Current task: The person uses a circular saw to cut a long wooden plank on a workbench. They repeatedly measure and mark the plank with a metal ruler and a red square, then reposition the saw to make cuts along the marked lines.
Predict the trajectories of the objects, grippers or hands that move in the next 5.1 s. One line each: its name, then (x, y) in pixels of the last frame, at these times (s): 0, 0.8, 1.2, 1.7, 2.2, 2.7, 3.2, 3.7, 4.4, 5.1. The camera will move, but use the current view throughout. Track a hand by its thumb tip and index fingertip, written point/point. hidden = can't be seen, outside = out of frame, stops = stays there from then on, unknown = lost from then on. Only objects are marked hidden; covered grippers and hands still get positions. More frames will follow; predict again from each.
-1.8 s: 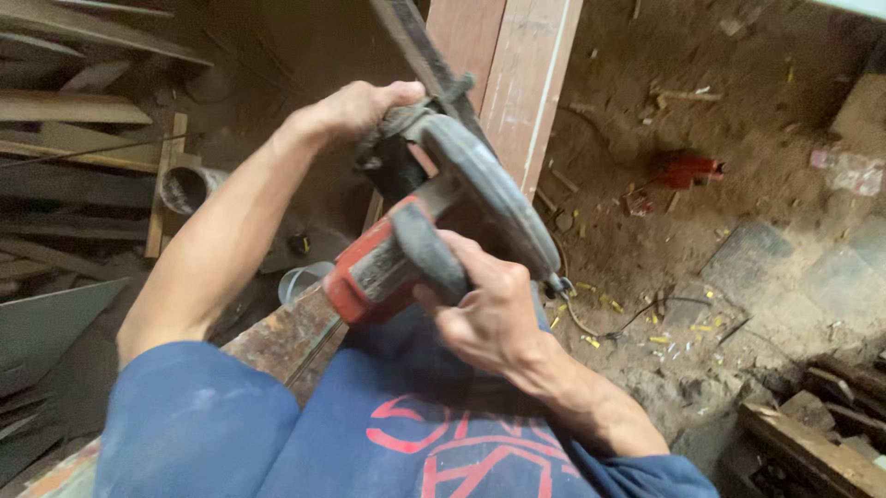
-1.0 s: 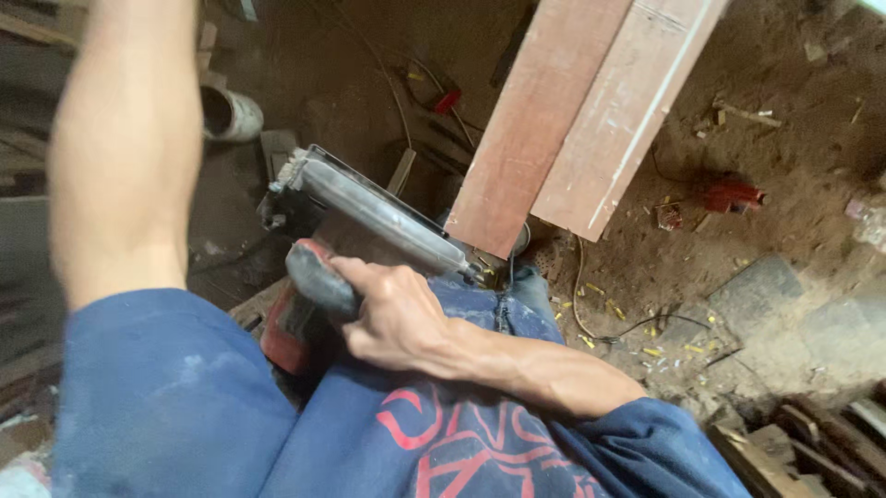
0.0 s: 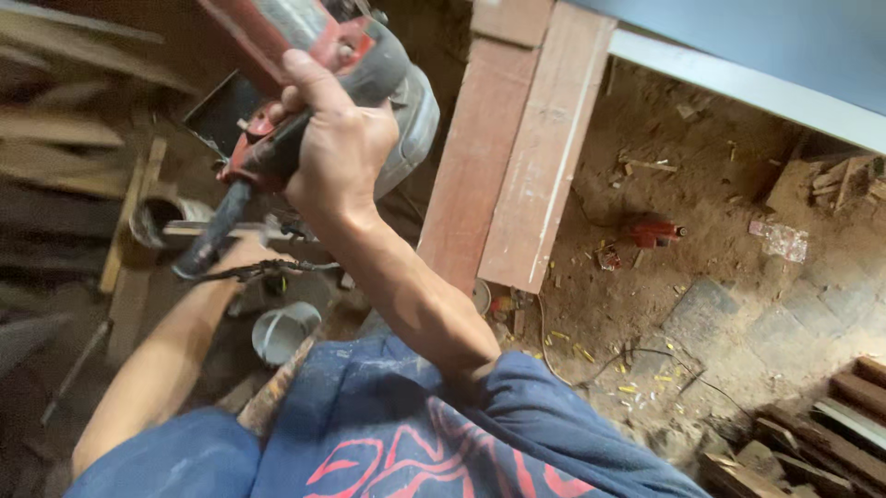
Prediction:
red and grey circular saw: (325, 83) (464, 112) (475, 155) (507, 187) (535, 170) (567, 168) (578, 186) (580, 240) (611, 237) (597, 221)
T-shaped saw edge guide: (228, 231) (244, 191) (286, 148) (298, 159) (311, 50) (321, 108) hidden hidden hidden hidden
long brown plywood strip: (509, 19) (509, 19) (509, 19) (509, 19) (509, 19) (509, 19) (509, 19) outside outside outside
left hand: (292, 268)/(278, 246) (258, 226)/(224, 192) (299, 199)/(270, 161) (277, 159)/(271, 161) (293, 65)/(292, 64) (313, 118)/(313, 124) outside (528, 46)/outside (528, 65)/outside (531, 63)/outside
right hand: (299, 58)/(309, 73) (453, 84)/(459, 96) (444, 143)/(464, 136) (472, 159)/(488, 158) (514, 135)/(534, 134) (540, 155)/(566, 136) (536, 150)/(564, 155) (562, 195)/(610, 192) (616, 197)/(662, 195) (589, 193)/(634, 183)

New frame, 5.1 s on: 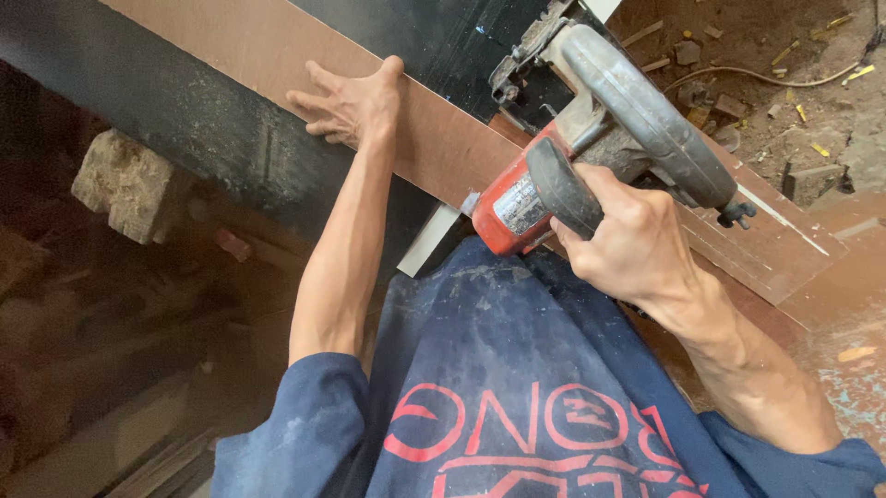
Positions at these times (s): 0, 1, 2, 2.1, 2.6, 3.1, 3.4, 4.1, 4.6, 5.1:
red and grey circular saw: (588, 149) (614, 152) (595, 154) (598, 153) (589, 160) (584, 158) (595, 167) stops
long brown plywood strip: (332, 86) (320, 102) (318, 92) (319, 89) (266, 71) (200, 52) (181, 38) (200, 43) (205, 28) (207, 22)
left hand: (394, 71)/(303, 60) (379, 88)/(292, 71) (387, 76)/(298, 59) (387, 76)/(298, 58) (383, 67)/(294, 56) (307, 24)/(215, 40) (271, 3)/(172, 17) (269, 1)/outside stops
right hand: (558, 219)/(572, 166) (567, 198)/(589, 146) (540, 222)/(560, 172) (542, 220)/(561, 170) (548, 213)/(571, 164) (514, 223)/(562, 170) (359, 192)/(363, 127) (355, 162)/(376, 94) stops

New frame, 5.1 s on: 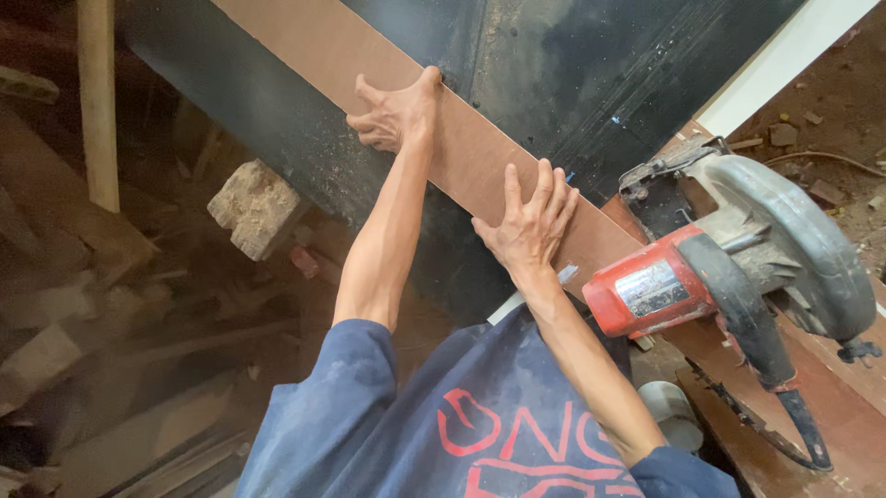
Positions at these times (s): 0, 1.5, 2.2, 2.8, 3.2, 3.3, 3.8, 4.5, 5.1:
long brown plywood strip: (415, 113) (412, 122) (413, 124) (412, 127) (411, 128) (411, 128) (415, 129) (395, 115) (396, 112)
left hand: (433, 80)/(352, 78) (432, 83)/(359, 79) (428, 84)/(356, 80) (429, 84)/(358, 80) (428, 86)/(354, 81) (428, 86)/(354, 80) (428, 84)/(354, 79) (412, 70)/(333, 83) (416, 71)/(336, 79)
right hand: (477, 223)/(511, 168) (491, 231)/(519, 198) (492, 230)/(517, 200) (491, 232)/(514, 201) (490, 231)/(512, 201) (490, 231)/(512, 201) (495, 229)/(516, 200) (482, 232)/(505, 194) (482, 230)/(506, 194)

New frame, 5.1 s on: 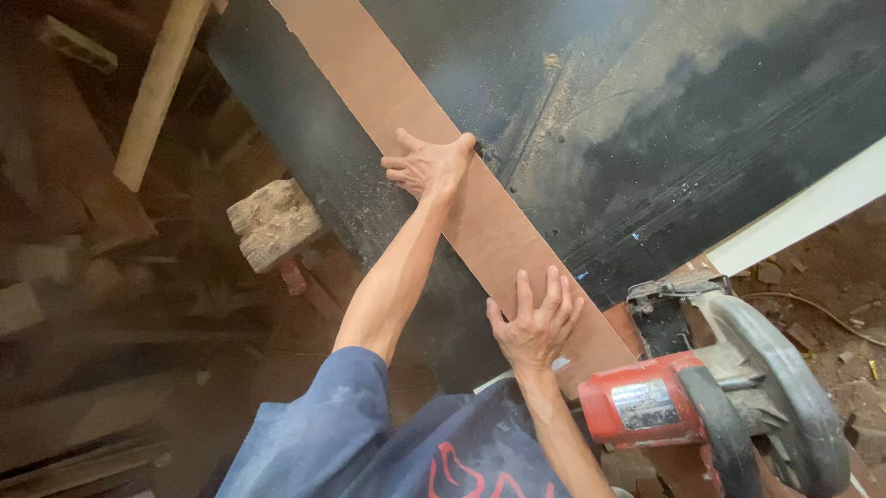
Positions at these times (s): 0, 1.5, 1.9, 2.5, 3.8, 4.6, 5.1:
long brown plywood strip: (436, 173) (473, 209) stops
metal try square with red handle: hidden hidden (574, 393) (574, 393) outside (485, 382) (532, 336)
left hand: (469, 148)/(395, 134) (493, 272)/(464, 255) (552, 435)/(531, 424) (569, 473)/(562, 456) (560, 477)/(545, 475) (490, 383)/(493, 342) (536, 344)/(533, 308)
right hand: (492, 302)/(522, 275) (502, 380)/(513, 375) (539, 442)/(552, 428) (530, 432)/(530, 428) outside (489, 443)/(499, 445) (534, 385)/(544, 382)

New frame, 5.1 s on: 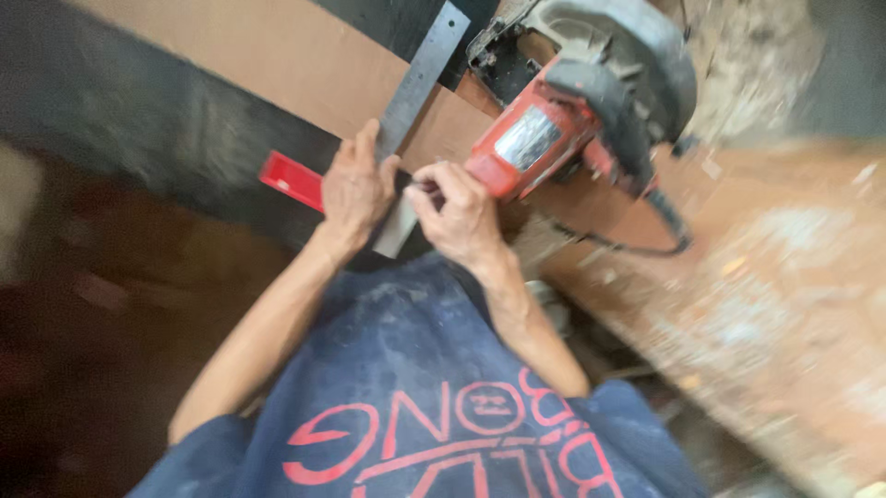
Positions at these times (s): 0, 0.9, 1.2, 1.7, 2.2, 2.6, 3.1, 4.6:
metal try square with red handle: (381, 138) (388, 138) (382, 136) (386, 134) (388, 128) (384, 131) (387, 134) (397, 119)
left hand: (394, 162)/(370, 122) (402, 150)/(378, 124) stops
right hand: (409, 189)/(418, 180) (400, 229)/(400, 214) (391, 228)/(389, 214) (381, 211)/(381, 199) (392, 182)/(394, 171) (408, 196)/(407, 187) (413, 178)/(418, 164) (423, 182)/(439, 148)

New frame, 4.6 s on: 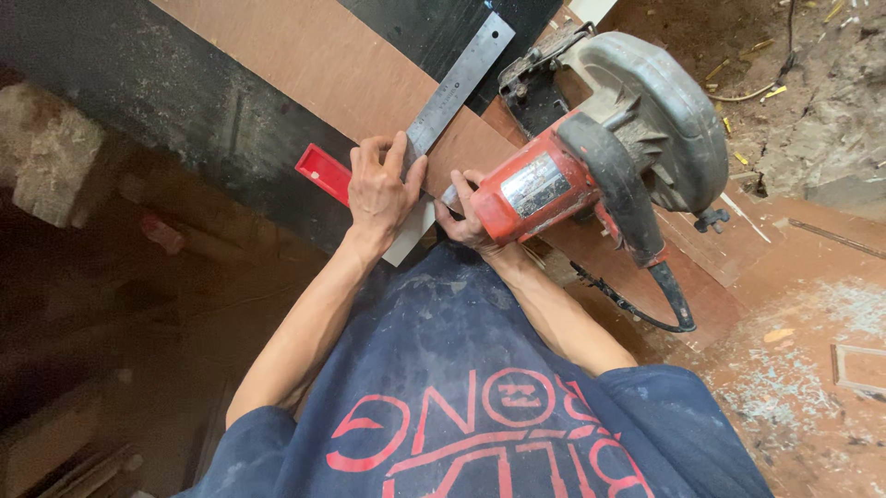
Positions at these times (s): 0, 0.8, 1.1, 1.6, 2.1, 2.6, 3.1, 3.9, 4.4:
long brown plywood strip: (332, 66) (332, 66) (332, 66) (332, 66) (332, 66) (332, 66) (332, 66) outside outside
metal try square with red handle: (408, 145) (405, 148) (405, 148) (405, 140) (292, 139) (25, 67) outside outside outside
left hand: (423, 164)/(403, 134) (419, 160)/(399, 133) (420, 162)/(399, 133) (417, 161)/(396, 131) (311, 153)/(279, 133) (53, 89)/(9, 64) outside outside outside
right hand: (439, 200)/(457, 171) (436, 199)/(450, 172) (437, 199)/(452, 172) (434, 197)/(449, 169) (382, 240)/(393, 213) (171, 193)/(168, 173) (55, 24)/outside outside outside

